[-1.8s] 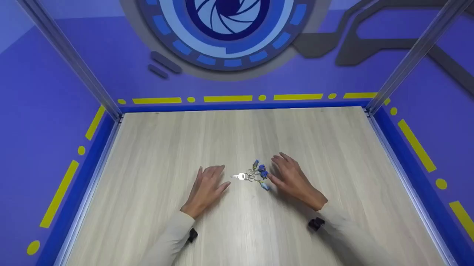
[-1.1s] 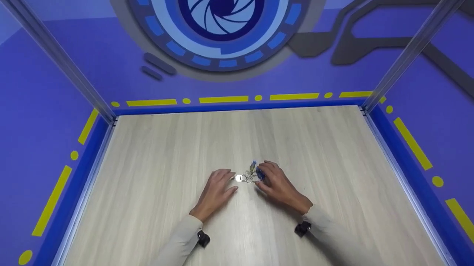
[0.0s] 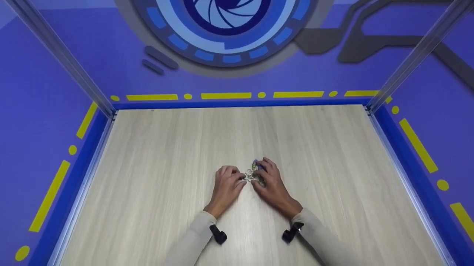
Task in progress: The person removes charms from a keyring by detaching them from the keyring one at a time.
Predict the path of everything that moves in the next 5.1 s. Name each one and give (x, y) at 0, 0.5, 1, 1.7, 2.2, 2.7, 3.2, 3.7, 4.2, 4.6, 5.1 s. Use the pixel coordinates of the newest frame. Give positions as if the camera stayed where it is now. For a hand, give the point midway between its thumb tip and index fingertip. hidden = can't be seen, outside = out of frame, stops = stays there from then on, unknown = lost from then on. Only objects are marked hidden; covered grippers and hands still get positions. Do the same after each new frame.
keyring with silver key and blue charms: (250, 175) (251, 175) (251, 179) (249, 184) (248, 182) (249, 182) (248, 186) (248, 186) (247, 189) stops

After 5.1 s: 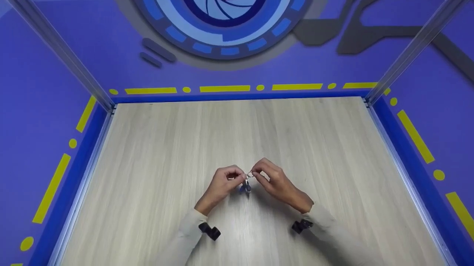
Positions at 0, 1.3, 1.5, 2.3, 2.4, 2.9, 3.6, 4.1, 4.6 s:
keyring with silver key and blue charms: (246, 183) (250, 173) (248, 175) (252, 171) (252, 172) (251, 170) (251, 173) stops
left hand: (249, 180) (249, 174) (248, 173) (253, 171) stops
right hand: (255, 175) (259, 172) (258, 172) (260, 169) stops

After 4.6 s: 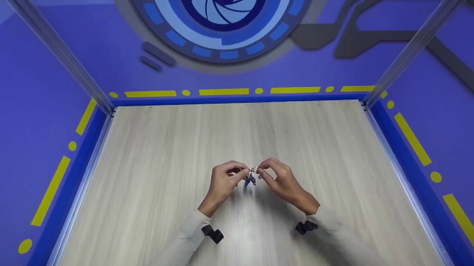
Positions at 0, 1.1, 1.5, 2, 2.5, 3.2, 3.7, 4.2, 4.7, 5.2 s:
keyring with silver key and blue charms: (250, 176) (248, 177) (250, 180) (251, 181) (251, 180) (251, 184) (252, 184) (251, 179) (251, 183) (251, 186)
light blue and green charm: (260, 176) hidden hidden hidden hidden hidden (256, 184) (257, 182) (257, 184) (257, 186)
left hand: (252, 172) (249, 174) (251, 176) (254, 177) (254, 178) (253, 181) (255, 183) (253, 178) (253, 181) (255, 184)
right hand: (261, 172) (260, 175) (260, 176) (260, 178) (261, 177) (259, 181) (260, 182) (262, 179) (260, 181) (260, 183)

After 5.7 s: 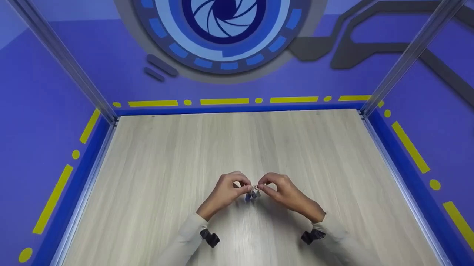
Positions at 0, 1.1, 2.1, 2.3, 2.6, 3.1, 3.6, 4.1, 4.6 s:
light blue and green charm: (258, 194) (258, 193) (256, 195) (258, 193) (258, 196) (259, 196) (263, 193) (269, 193) (268, 191)
left hand: (255, 190) (254, 190) (251, 192) (252, 192) (255, 193) (253, 192) (247, 190) stops
right hand: (261, 190) (261, 189) (260, 190) (261, 190) (260, 192) (264, 191) (269, 190) (273, 185) (272, 178)

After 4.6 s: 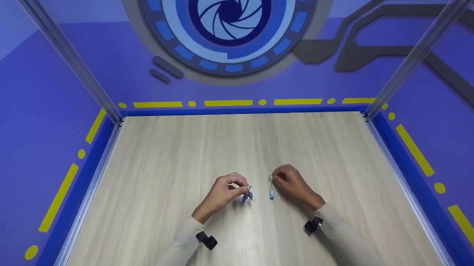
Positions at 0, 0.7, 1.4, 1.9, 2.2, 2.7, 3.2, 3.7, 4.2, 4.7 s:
right hand: (276, 180) (273, 180) (264, 190) (255, 193) (254, 194) (258, 193) (258, 190) (257, 191) (260, 189) (261, 188)

